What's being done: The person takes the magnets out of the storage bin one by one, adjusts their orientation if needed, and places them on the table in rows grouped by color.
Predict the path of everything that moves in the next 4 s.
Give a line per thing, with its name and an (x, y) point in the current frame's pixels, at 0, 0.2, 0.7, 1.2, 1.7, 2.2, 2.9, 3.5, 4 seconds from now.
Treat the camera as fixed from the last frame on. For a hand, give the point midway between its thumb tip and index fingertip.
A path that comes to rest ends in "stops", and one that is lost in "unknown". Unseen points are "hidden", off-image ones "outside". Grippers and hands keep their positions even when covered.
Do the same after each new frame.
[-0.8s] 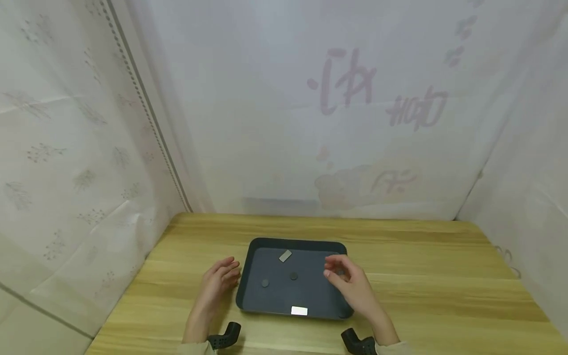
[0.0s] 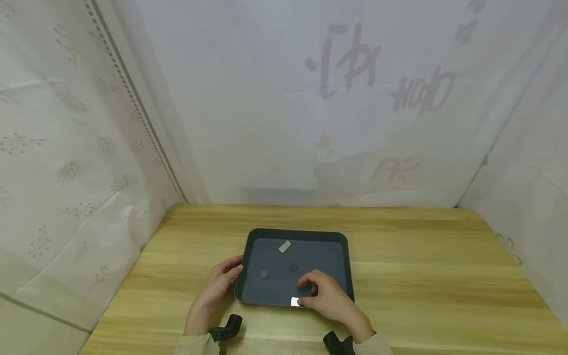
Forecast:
silver rectangular magnet: (297, 302) (297, 302) (298, 301) (299, 300) (303, 287) (305, 284) stops
right hand: (291, 297) (291, 297) (292, 299) (292, 296) (297, 289) (299, 285) (301, 285) (301, 287) (301, 290)

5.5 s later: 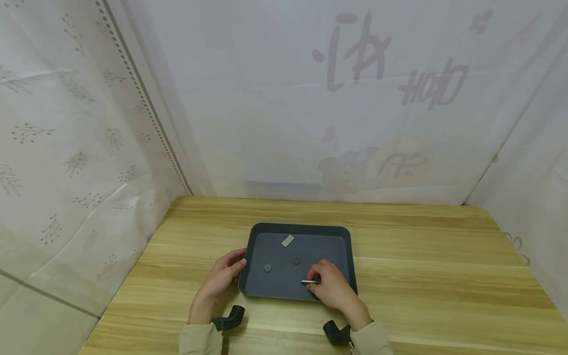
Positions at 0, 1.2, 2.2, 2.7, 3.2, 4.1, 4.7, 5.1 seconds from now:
silver rectangular magnet: (309, 282) (308, 278) (323, 256) (334, 252) (344, 247) (365, 246) (366, 255) (369, 258)
right hand: (302, 288) (300, 285) (312, 260) (322, 253) (334, 248) (356, 245) (355, 253) (358, 257)

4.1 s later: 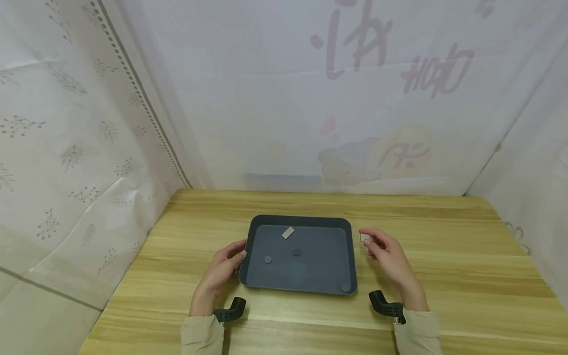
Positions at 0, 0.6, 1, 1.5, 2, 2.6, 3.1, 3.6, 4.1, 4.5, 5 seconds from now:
silver rectangular magnet: (366, 239) (366, 247) (369, 250) stops
right hand: (356, 238) (356, 246) (358, 250) (359, 254) (358, 254) (359, 254) stops

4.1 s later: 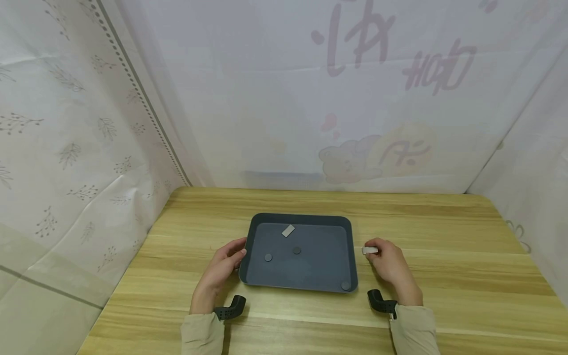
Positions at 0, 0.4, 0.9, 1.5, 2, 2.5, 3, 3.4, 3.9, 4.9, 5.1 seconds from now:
right hand: (362, 252) (361, 252) (363, 253) (362, 252) (362, 251) (362, 250) (367, 245) (353, 239) (296, 235) (282, 236) (282, 237)

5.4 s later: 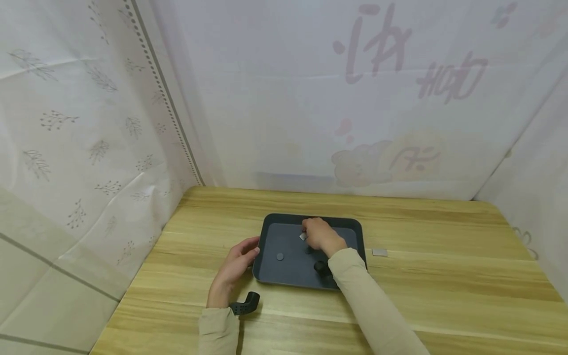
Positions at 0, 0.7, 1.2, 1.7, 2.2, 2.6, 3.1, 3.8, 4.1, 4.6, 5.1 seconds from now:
silver rectangular magnet: (304, 236) (311, 241) (312, 242) (313, 242) (313, 242) (313, 242) (313, 243) (318, 234) (325, 225) (350, 223) (369, 228)
right hand: (298, 236) (310, 245) (310, 248) (310, 248) (310, 247) (311, 247) (311, 247) (314, 240) (319, 231) (347, 225) (368, 229)

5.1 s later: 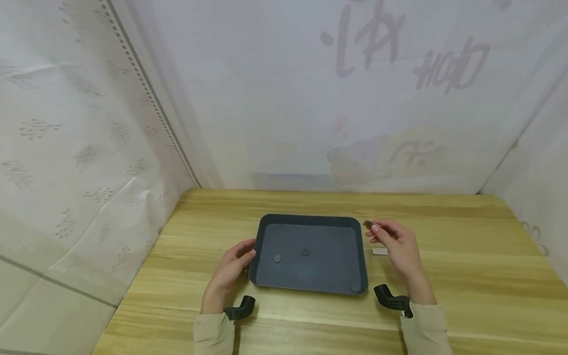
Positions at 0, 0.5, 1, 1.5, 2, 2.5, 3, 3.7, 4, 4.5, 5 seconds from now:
silver rectangular magnet: (368, 225) (408, 226) (421, 233) (424, 240) (419, 253) stops
right hand: (366, 227) (403, 226) (415, 232) (420, 238) (413, 252) (418, 257) stops

